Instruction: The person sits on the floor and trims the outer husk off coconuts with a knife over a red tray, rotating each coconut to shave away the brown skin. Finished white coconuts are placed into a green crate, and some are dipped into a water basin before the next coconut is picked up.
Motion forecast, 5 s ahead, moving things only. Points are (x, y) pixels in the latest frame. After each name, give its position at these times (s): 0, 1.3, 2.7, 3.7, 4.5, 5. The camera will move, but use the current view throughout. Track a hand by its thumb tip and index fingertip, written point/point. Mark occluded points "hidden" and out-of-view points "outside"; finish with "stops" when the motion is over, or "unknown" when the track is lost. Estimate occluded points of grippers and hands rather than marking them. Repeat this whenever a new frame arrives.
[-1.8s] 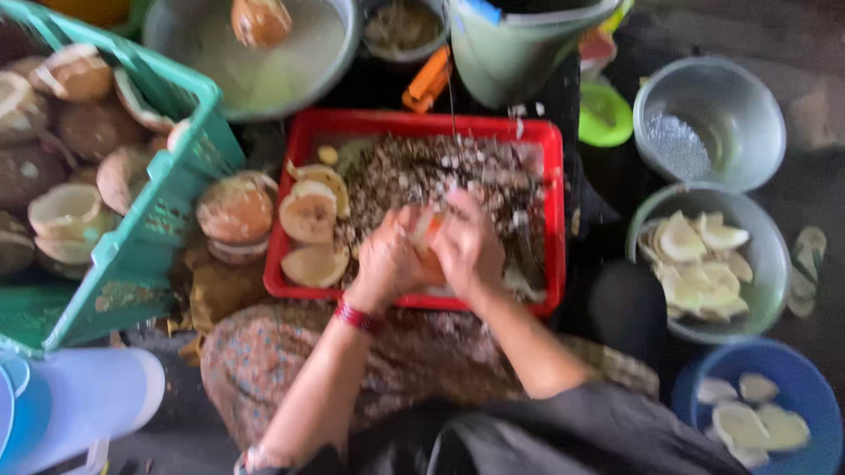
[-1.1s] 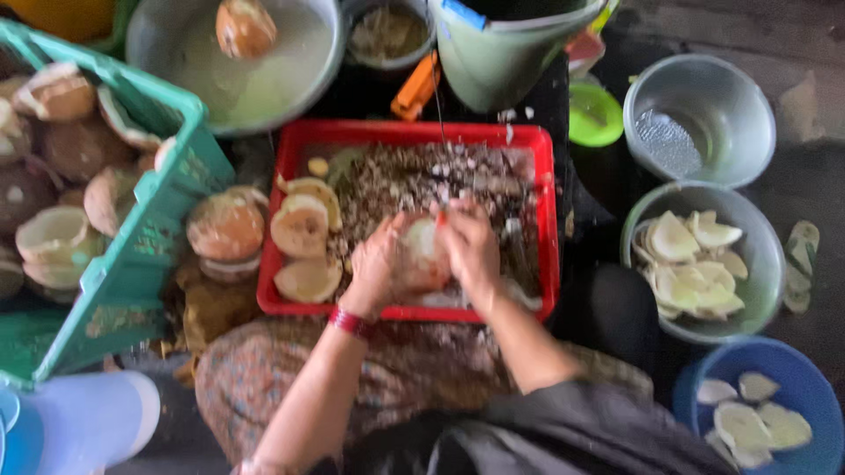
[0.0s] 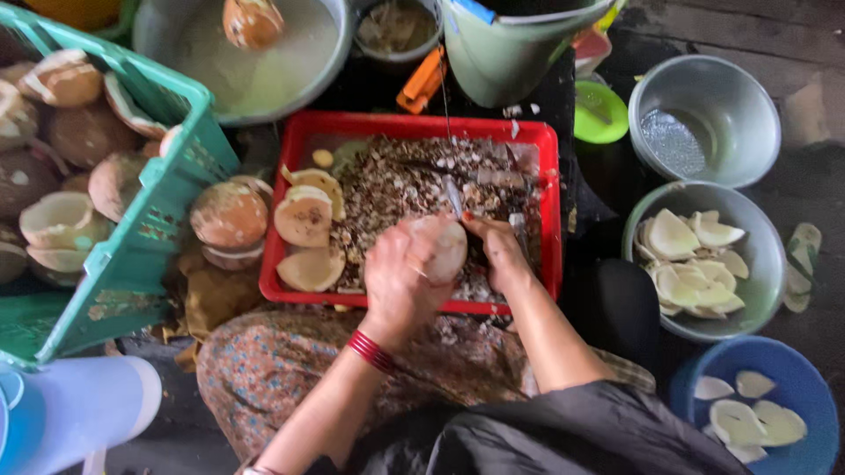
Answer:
small peeling knife: (454, 199) (437, 185) hidden hidden hidden (449, 201)
left hand: (442, 277)/(435, 215) (450, 273)/(415, 207) (447, 269)/(426, 211) (449, 272)/(419, 209) (444, 259)/(419, 208) (442, 269)/(414, 210)
right hand: (462, 217)/(448, 219) (455, 216)/(442, 204) (435, 225)/(437, 227) (451, 219)/(450, 218) (442, 231)/(433, 216) (447, 218)/(445, 218)

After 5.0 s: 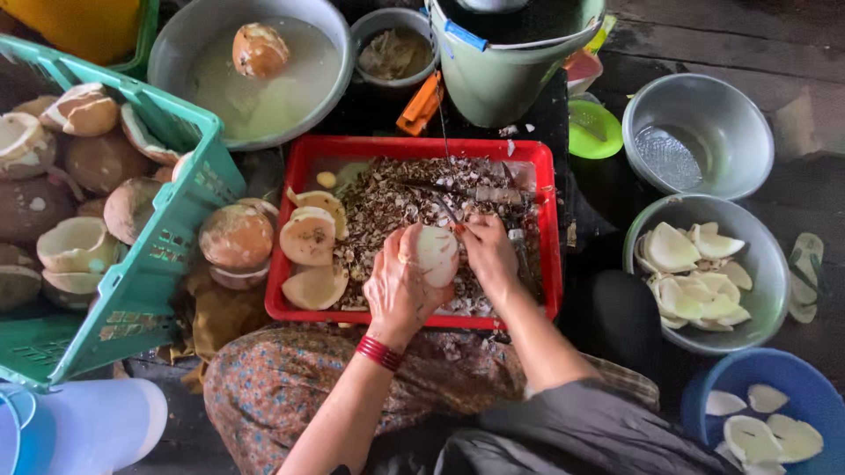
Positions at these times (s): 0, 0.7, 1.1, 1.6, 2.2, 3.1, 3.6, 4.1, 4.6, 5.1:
small peeling knife: (450, 218) (431, 210) (435, 210) (440, 210) hidden hidden (445, 224) (414, 255) (440, 213) (442, 213)
left hand: (444, 285)/(416, 227) (448, 289)/(395, 232) (443, 284)/(417, 225) (449, 296)/(430, 230) (449, 280)/(424, 220) (451, 295)/(427, 226) (443, 291)/(420, 225) (446, 283)/(420, 225) (443, 299)/(431, 235) (450, 288)/(424, 230)

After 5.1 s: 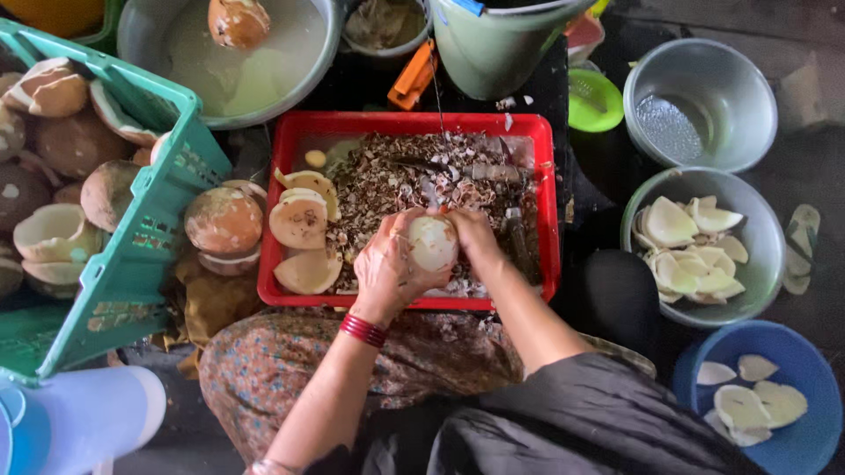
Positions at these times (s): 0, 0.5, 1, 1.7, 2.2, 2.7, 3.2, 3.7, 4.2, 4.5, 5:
coconut with white flesh: (429, 244) (433, 242) (420, 243) (428, 240) (425, 239) (416, 238) (417, 229) (426, 238) stops
small peeling knife: (437, 191) (439, 191) (436, 189) (432, 186) (436, 196) (416, 215) (395, 235) (427, 180) (407, 214) (395, 235) (410, 211)
left hand: (447, 268)/(419, 210) (442, 278)/(429, 210) (435, 255)/(413, 206) (443, 270)/(417, 208) (438, 262)/(417, 206) (443, 256)/(416, 201) (438, 259)/(407, 194) (441, 275)/(417, 207) (441, 263)/(413, 205) (443, 268)/(414, 207) (443, 270)/(416, 214)
right hand: (445, 211)/(436, 213) (449, 213)/(436, 214) (441, 218)/(438, 215) (438, 215)/(425, 219) (443, 212)/(436, 208) (437, 215)/(435, 214) (431, 224)/(429, 217) (438, 213)/(433, 218) (440, 225)/(432, 215) stops

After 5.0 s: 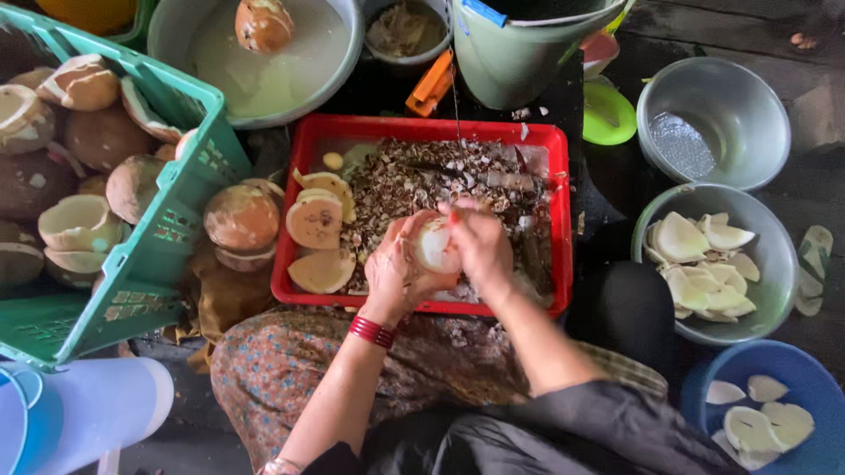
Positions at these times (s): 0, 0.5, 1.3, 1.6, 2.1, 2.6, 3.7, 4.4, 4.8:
small peeling knife: (423, 217) (438, 194) (443, 193) (448, 195) (455, 198) (462, 200) hidden (454, 206) (392, 240)
left hand: (454, 276)/(430, 220) (450, 282)/(431, 219) (455, 277)/(428, 214) (454, 276)/(428, 212) (453, 260)/(431, 206) (449, 277)/(435, 217) (456, 260)/(436, 210) (453, 285)/(405, 216) (407, 246)/(419, 212)
right hand: (448, 230)/(441, 220) (439, 224)/(438, 230) (447, 213)/(436, 217) (445, 220)/(442, 219) (449, 227)/(443, 225) (458, 219)/(448, 230) (454, 221)/(448, 222) (465, 216)/(453, 223) (436, 250)/(433, 232)

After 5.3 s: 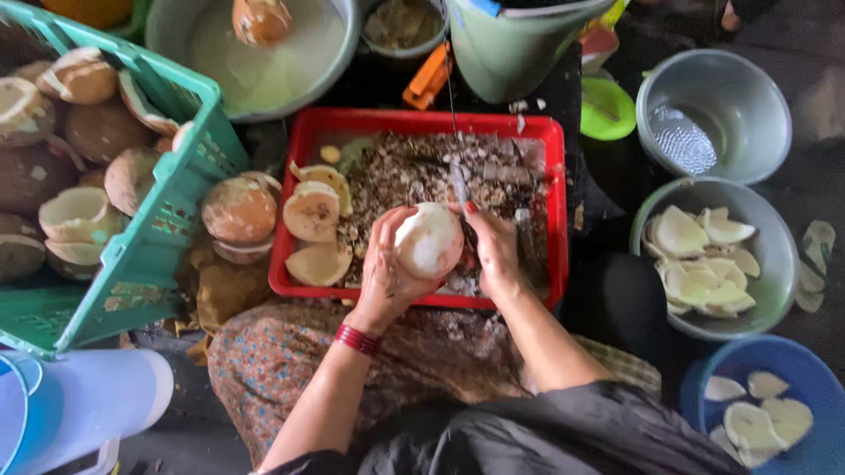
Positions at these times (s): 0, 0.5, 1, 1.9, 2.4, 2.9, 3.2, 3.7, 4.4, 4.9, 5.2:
coconut with white flesh: (429, 241) (435, 244) (370, 220) (363, 212) (380, 213) (378, 215) (383, 218) (312, 209) outside outside outside
large cleaver knife: (477, 169) (477, 169) (455, 169) (412, 210) (384, 220) (384, 186) (389, 226) (290, 218) outside (144, 299) (179, 250)
left hand: (446, 279)/(413, 209) (456, 279)/(430, 210) (322, 224)/(362, 194) (323, 207)/(354, 185) (331, 204)/(376, 186) (331, 203)/(372, 185) (334, 203)/(378, 187) (253, 228)/(300, 184) outside outside outside
right hand: (469, 214)/(456, 214) (472, 215)/(462, 208) (488, 182)/(482, 171) (456, 253)/(449, 224) (441, 273)/(435, 267) (443, 267)/(439, 262) (432, 257)/(434, 254) (339, 233)/(345, 204) (112, 332)/(96, 308) (254, 265)/(229, 246) (293, 250)/(270, 230)

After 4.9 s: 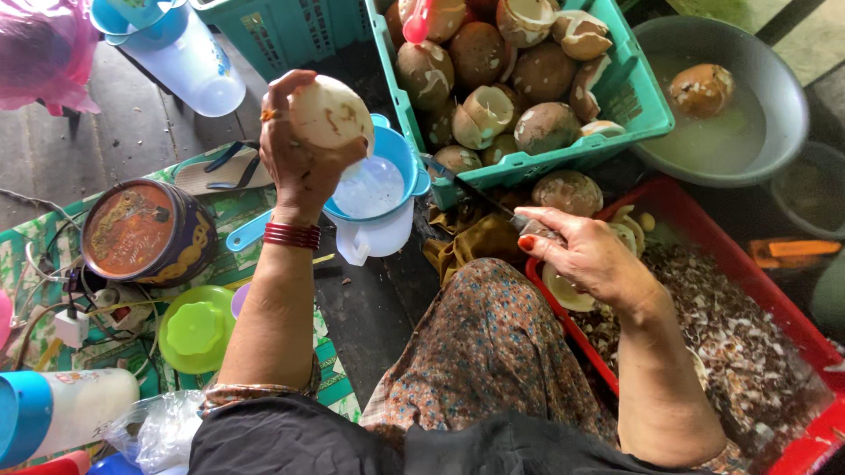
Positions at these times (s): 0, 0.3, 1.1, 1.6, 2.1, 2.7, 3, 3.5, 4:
coconut with white flesh: (326, 121) (344, 111) (656, 275) (663, 288) (653, 296) (679, 337) (675, 329) (675, 340) (640, 335)
large cleaver knife: (478, 197) (528, 191) outside (689, 305) (734, 307) (781, 383) (802, 418) stops
left hand: (361, 140)/(310, 79) (374, 133)/(350, 73) (620, 234)/(661, 243) (624, 249)/(668, 272) (637, 304)/(640, 248) (659, 313)/(671, 302) (681, 370)/(692, 295) (666, 368)/(692, 304) (610, 305)/(642, 302)
right hand: (537, 241)/(528, 210) (571, 260)/(562, 229) (744, 432)/(732, 401) (664, 377)/(662, 372) (718, 402)/(708, 407) (649, 384)/(733, 329) (639, 363)/(719, 321) (661, 378)/(710, 332) (701, 374)/(687, 351)

